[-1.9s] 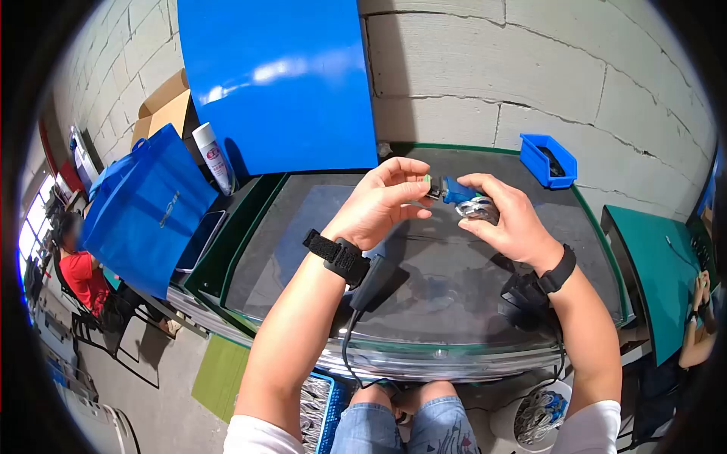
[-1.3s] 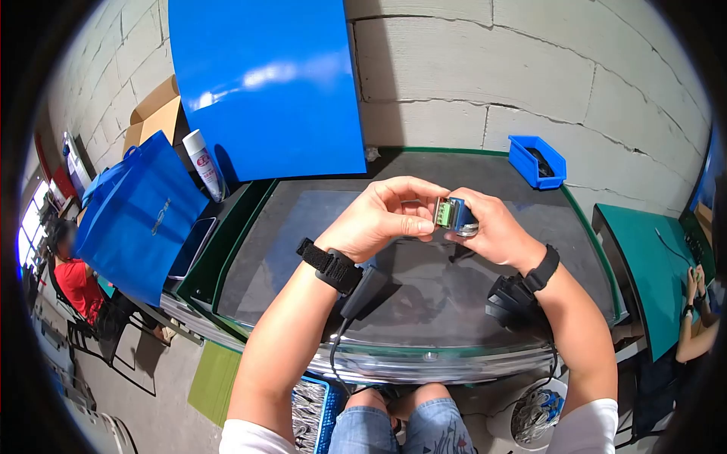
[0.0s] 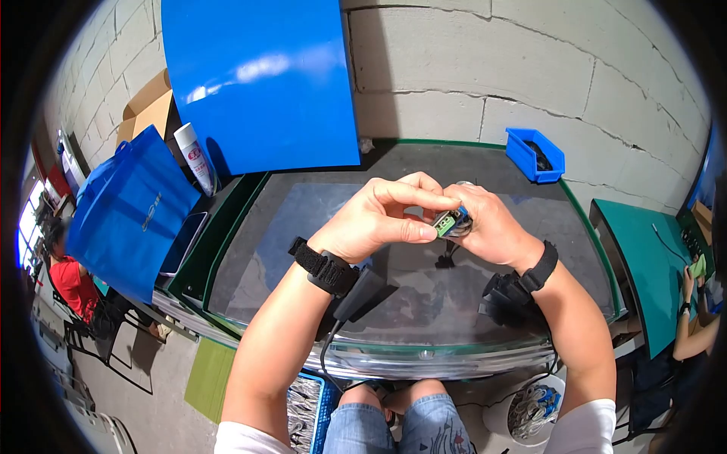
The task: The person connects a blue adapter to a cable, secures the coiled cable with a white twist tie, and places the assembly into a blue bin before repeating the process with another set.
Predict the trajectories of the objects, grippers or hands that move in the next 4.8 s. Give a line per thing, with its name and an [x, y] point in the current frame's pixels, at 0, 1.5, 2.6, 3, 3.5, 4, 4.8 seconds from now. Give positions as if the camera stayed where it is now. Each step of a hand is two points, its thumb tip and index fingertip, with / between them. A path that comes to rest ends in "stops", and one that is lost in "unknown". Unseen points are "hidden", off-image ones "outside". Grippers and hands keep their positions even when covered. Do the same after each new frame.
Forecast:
coiled silver cable with blue connector: [462, 222] [473, 190] [474, 215] [474, 220] [472, 222] [466, 223] [460, 216]
small adapter board with green terminal block: [446, 224] [344, 154] [427, 204] [427, 205] [428, 208] [427, 206] [422, 193]
left hand: [437, 243]/[457, 202] [339, 141]/[345, 133] [421, 194]/[429, 179] [420, 197]/[428, 180] [423, 201]/[429, 184] [424, 204]/[427, 184] [425, 198]/[419, 176]
right hand: [442, 233]/[442, 208] [463, 206]/[460, 167] [447, 233]/[454, 200] [444, 238]/[455, 209] [446, 237]/[450, 209] [446, 233]/[445, 204] [453, 225]/[445, 188]

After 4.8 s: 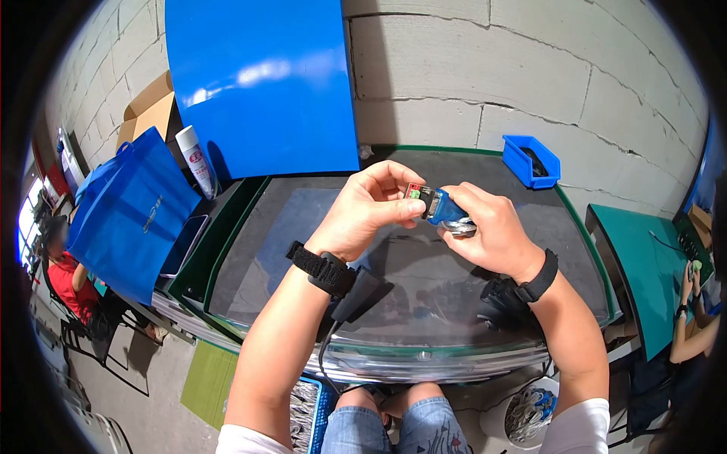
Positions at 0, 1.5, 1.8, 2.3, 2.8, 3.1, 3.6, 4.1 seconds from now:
coiled silver cable with blue connector: [457, 221] [461, 223] [439, 213] [448, 202] [424, 206] [419, 198] [399, 185] [396, 183]
small adapter board with green terminal block: [420, 199] [385, 171] [383, 154] [395, 142] [426, 131] [419, 119] [347, 105] [331, 109]
left hand: [424, 204]/[418, 183] [401, 168]/[406, 169] [424, 192]/[421, 172] [426, 193]/[423, 164] [441, 225]/[445, 204] [431, 201]/[437, 193] [420, 196]/[414, 177] [415, 194]/[412, 173]
right hand: [450, 230]/[443, 194] [468, 187]/[455, 174] [443, 202]/[440, 175] [442, 205]/[445, 176] [467, 182]/[473, 164] [456, 195]/[464, 177] [457, 199]/[465, 192] [456, 205]/[457, 177]

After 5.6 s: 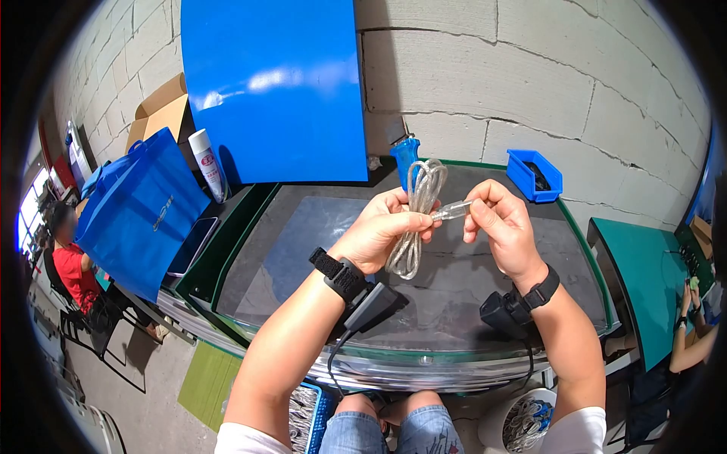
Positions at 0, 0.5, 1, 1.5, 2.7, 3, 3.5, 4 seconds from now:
coiled silver cable with blue connector: [418, 208] [408, 198] [415, 201] [395, 190] [399, 191] [398, 192] [404, 195] [398, 189]
small adapter board with green terminal block: [403, 129] [378, 126] [385, 128] [333, 166] [327, 155] [325, 161] [343, 166] [320, 160]
left hand: [431, 220]/[434, 202] [422, 204]/[423, 190] [429, 210]/[431, 198] [421, 196]/[411, 177] [424, 209]/[414, 190] [423, 207]/[411, 190] [423, 210]/[423, 194] [427, 209]/[416, 178]
right hand: [475, 201]/[468, 207] [468, 204]/[465, 208] [471, 198]/[464, 202] [437, 239]/[432, 202] [453, 211]/[452, 209] [450, 216]/[451, 212] [456, 220]/[453, 215] [459, 215]/[456, 201]

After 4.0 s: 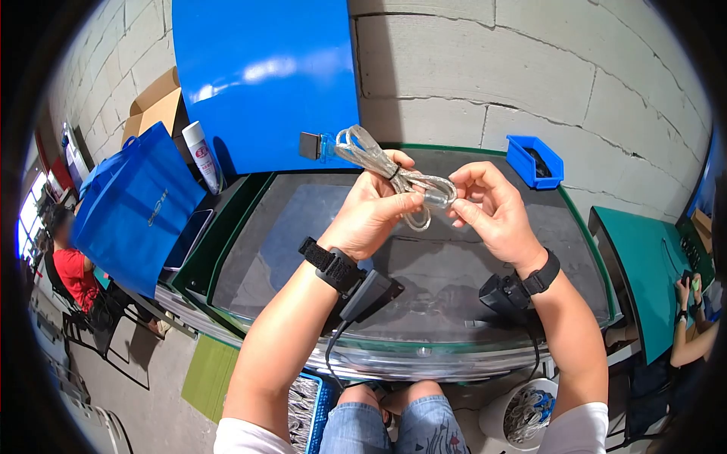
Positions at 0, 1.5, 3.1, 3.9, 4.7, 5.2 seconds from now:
coiled silver cable with blue connector: [393, 174] [445, 170] hidden hidden hidden hidden
small adapter board with green terminal block: [310, 145] [368, 146] hidden hidden hidden hidden
coiled silver cable with blue connector and red adapter board: hidden hidden hidden [261, 417] [351, 227] [420, 198]
left hand: [423, 195]/[411, 162] [409, 201]/[410, 172] [266, 432]/[265, 434] [252, 418]/[254, 418] [365, 211]/[358, 188] [421, 177]/[418, 177]
right hand: [458, 201]/[454, 186] [465, 220]/[463, 193] [474, 416]/[468, 407] [376, 418]/[365, 409] [475, 334]/[469, 301] [428, 196]/[437, 194]

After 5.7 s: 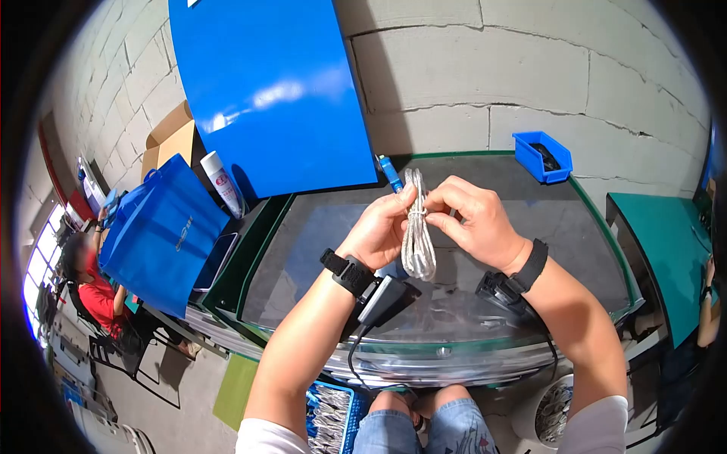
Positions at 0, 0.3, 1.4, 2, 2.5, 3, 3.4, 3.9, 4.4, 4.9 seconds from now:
coiled silver cable with blue connector and red adapter board: [417, 216] [421, 216] [429, 217] [426, 209] [414, 211] [425, 222] [413, 211] [411, 211] [416, 209] [456, 194]
white twist tie: [420, 213] [425, 215] [435, 220] [432, 214] [422, 209] [434, 226] [424, 212] [422, 216] [496, 204] [517, 199]
left hand: [410, 183]/[425, 200] [412, 186]/[429, 184] [424, 201]/[432, 185] [421, 196]/[425, 178] [403, 188]/[409, 189] [426, 208]/[430, 189] [403, 187]/[407, 185] [409, 190]/[402, 188] [413, 191]/[409, 181] [419, 194]/[422, 181]
right hand: [435, 218]/[432, 207] [438, 219]/[445, 213] [445, 209]/[445, 223] [444, 210]/[449, 222] [439, 212]/[437, 202] [442, 218]/[447, 232] [440, 209]/[441, 197] [438, 219]/[440, 223] [501, 211]/[505, 201] [452, 209]/[446, 199]

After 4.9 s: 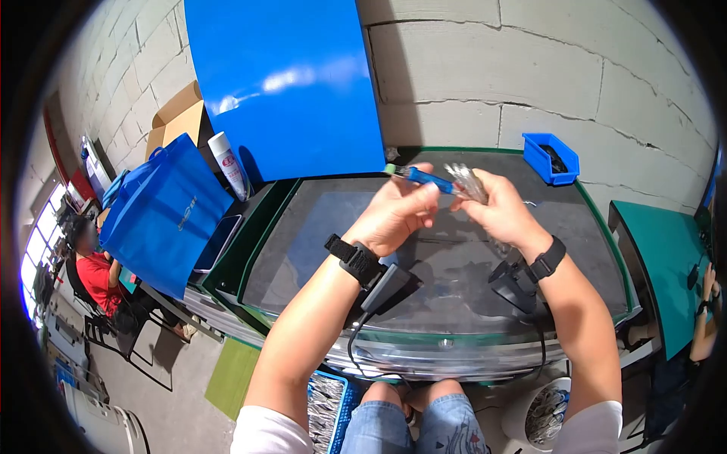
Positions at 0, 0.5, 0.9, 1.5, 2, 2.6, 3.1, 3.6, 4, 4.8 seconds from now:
coiled silver cable with blue connector and red adapter board: [468, 187] [479, 181] [490, 191] [483, 202] [477, 194] [474, 183] [468, 198] [469, 200] [468, 202] [467, 208]
left hand: [433, 184]/[435, 172] [411, 165]/[423, 151] [395, 156]/[423, 168] [395, 156]/[417, 167] [399, 162]/[426, 166] [426, 198]/[439, 159] [418, 204]/[442, 168] [406, 202]/[440, 182] [419, 203]/[449, 185] [427, 219]/[446, 202]
right hand: [462, 202]/[457, 191] [461, 190]/[464, 180] [470, 179]/[481, 204] [462, 186]/[467, 206] [460, 192]/[452, 197] [474, 196]/[460, 168] [448, 215]/[445, 185] [443, 220]/[453, 194] [443, 221]/[446, 195] [442, 230]/[444, 203]

